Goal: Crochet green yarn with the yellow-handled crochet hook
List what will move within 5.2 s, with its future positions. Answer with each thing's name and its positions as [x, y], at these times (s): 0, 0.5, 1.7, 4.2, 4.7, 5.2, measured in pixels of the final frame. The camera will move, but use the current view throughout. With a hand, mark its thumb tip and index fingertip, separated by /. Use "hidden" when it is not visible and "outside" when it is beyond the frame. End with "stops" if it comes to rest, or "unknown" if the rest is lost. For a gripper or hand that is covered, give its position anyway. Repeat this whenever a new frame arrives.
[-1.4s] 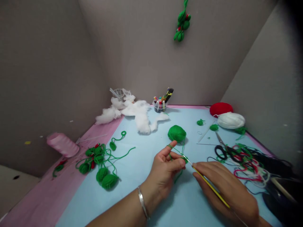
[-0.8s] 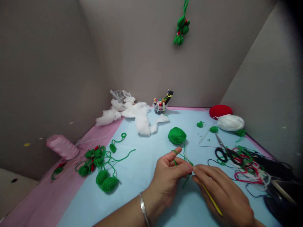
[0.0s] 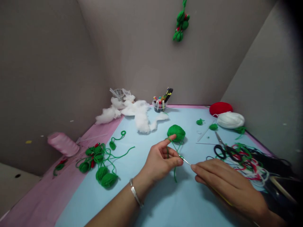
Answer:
yellow-handled crochet hook: [217, 191] [220, 183] hidden hidden hidden [212, 172]
small green crochet piece: [180, 158] [179, 157] [182, 158] [179, 160] [179, 165] [189, 169]
left hand: [193, 165]/[177, 136] [182, 158]/[178, 137] [195, 164]/[182, 140] [187, 167]/[184, 149] [182, 170]/[186, 154] [197, 180]/[194, 157]
right hand: [199, 174]/[189, 174] [200, 172]/[192, 166] unknown

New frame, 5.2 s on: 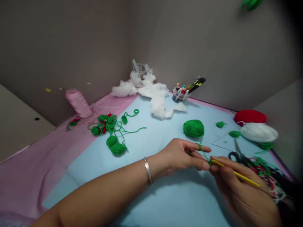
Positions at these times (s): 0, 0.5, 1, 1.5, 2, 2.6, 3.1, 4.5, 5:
yellow-handled crochet hook: [234, 173] [228, 160] [243, 164] [250, 171] [250, 175] [240, 168] [240, 184] hidden hidden
small green crochet piece: [209, 163] [206, 158] [204, 158] [201, 158] [199, 158] [198, 155] [201, 154] hidden hidden
left hand: [221, 175]/[216, 153] [218, 166]/[209, 153] [208, 163]/[206, 152] [205, 163]/[206, 153] [200, 161]/[206, 154] [192, 156]/[205, 159] [207, 159]/[204, 145] unknown
right hand: [219, 164]/[217, 160] [229, 155]/[217, 158] [236, 154]/[222, 158] [234, 164]/[224, 162] [225, 166]/[215, 161] [217, 162]/[210, 159] [212, 169]/[206, 158] unknown

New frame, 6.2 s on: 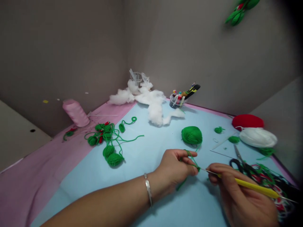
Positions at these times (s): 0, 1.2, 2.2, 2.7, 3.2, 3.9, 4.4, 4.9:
yellow-handled crochet hook: [246, 184] [231, 186] [235, 189] [240, 187] [244, 186] [231, 183] [222, 196] [228, 194]
small green crochet piece: [198, 170] [192, 168] [196, 164] [195, 165] [195, 165] [191, 166] stops
left hand: [203, 175]/[199, 157] [190, 170]/[195, 159] [195, 167]/[196, 153] [197, 167]/[197, 155] [195, 167]/[196, 154] [189, 166]/[195, 157] stops
right hand: [219, 171]/[211, 170] [206, 177]/[199, 173] [207, 174]/[201, 167] [213, 173]/[206, 165] [216, 172]/[206, 167] [204, 172]/[199, 167] [196, 182]/[193, 171] unknown

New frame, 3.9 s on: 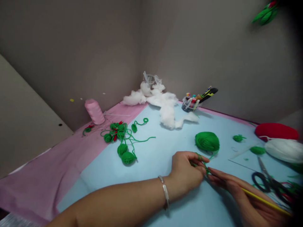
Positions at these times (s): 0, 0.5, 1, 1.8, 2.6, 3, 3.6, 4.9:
yellow-handled crochet hook: [256, 197] [244, 209] [253, 208] [271, 207] [264, 196] [263, 192] [258, 202] [268, 191]
small green crochet piece: [207, 172] [206, 170] [208, 171] [214, 172] [212, 167] [211, 167] [210, 168] [214, 173]
left hand: [205, 172]/[211, 164] [204, 172]/[212, 165] [207, 172]/[213, 162] [213, 173]/[214, 158] [221, 171]/[211, 155] [218, 169]/[211, 157] [213, 167]/[210, 154] [221, 178]/[216, 161]
right hand: [223, 181]/[216, 175] [213, 190]/[209, 178] unknown

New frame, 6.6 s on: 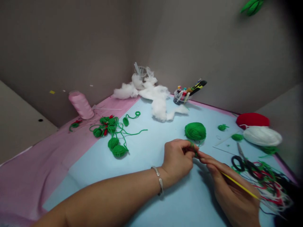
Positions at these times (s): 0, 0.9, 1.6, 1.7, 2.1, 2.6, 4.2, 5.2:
yellow-handled crochet hook: [234, 182] [236, 180] [237, 180] [234, 183] [242, 170] [233, 164] [252, 176] [218, 190]
small green crochet piece: [196, 154] [199, 152] [198, 155] [198, 155] [199, 158] [206, 164] [202, 162] [195, 162]
left hand: [191, 155]/[200, 154] [198, 154]/[195, 138] [197, 156]/[197, 142] [196, 155]/[198, 143] [196, 159]/[203, 149] [205, 164]/[210, 154] [202, 162]/[204, 152] [191, 160]/[200, 158]
right hand: [207, 167]/[203, 161] [211, 163]/[207, 156] [209, 164]/[208, 159] [208, 166]/[206, 159] [211, 157]/[210, 160] [219, 155]/[215, 162] [223, 164]/[217, 167] [200, 175]/[195, 170]

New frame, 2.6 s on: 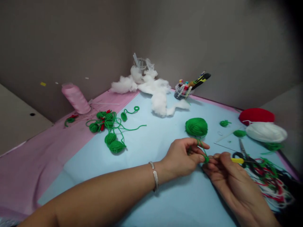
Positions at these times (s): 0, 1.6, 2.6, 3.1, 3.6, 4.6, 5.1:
yellow-handled crochet hook: [234, 160] [255, 174] [218, 187] [216, 186] [215, 186] hidden [254, 186]
small green crochet piece: [206, 160] [202, 158] [195, 158] [194, 151] [193, 152] [214, 165] [207, 155]
left hand: [205, 160]/[211, 150] [202, 159]/[205, 148] [190, 156]/[200, 154] [193, 151]/[203, 151] [192, 155]/[196, 148] [227, 174]/[211, 145] [221, 162]/[204, 136]
right hand: [220, 152]/[215, 159] [224, 160]/[218, 163] [200, 172]/[194, 167] unknown

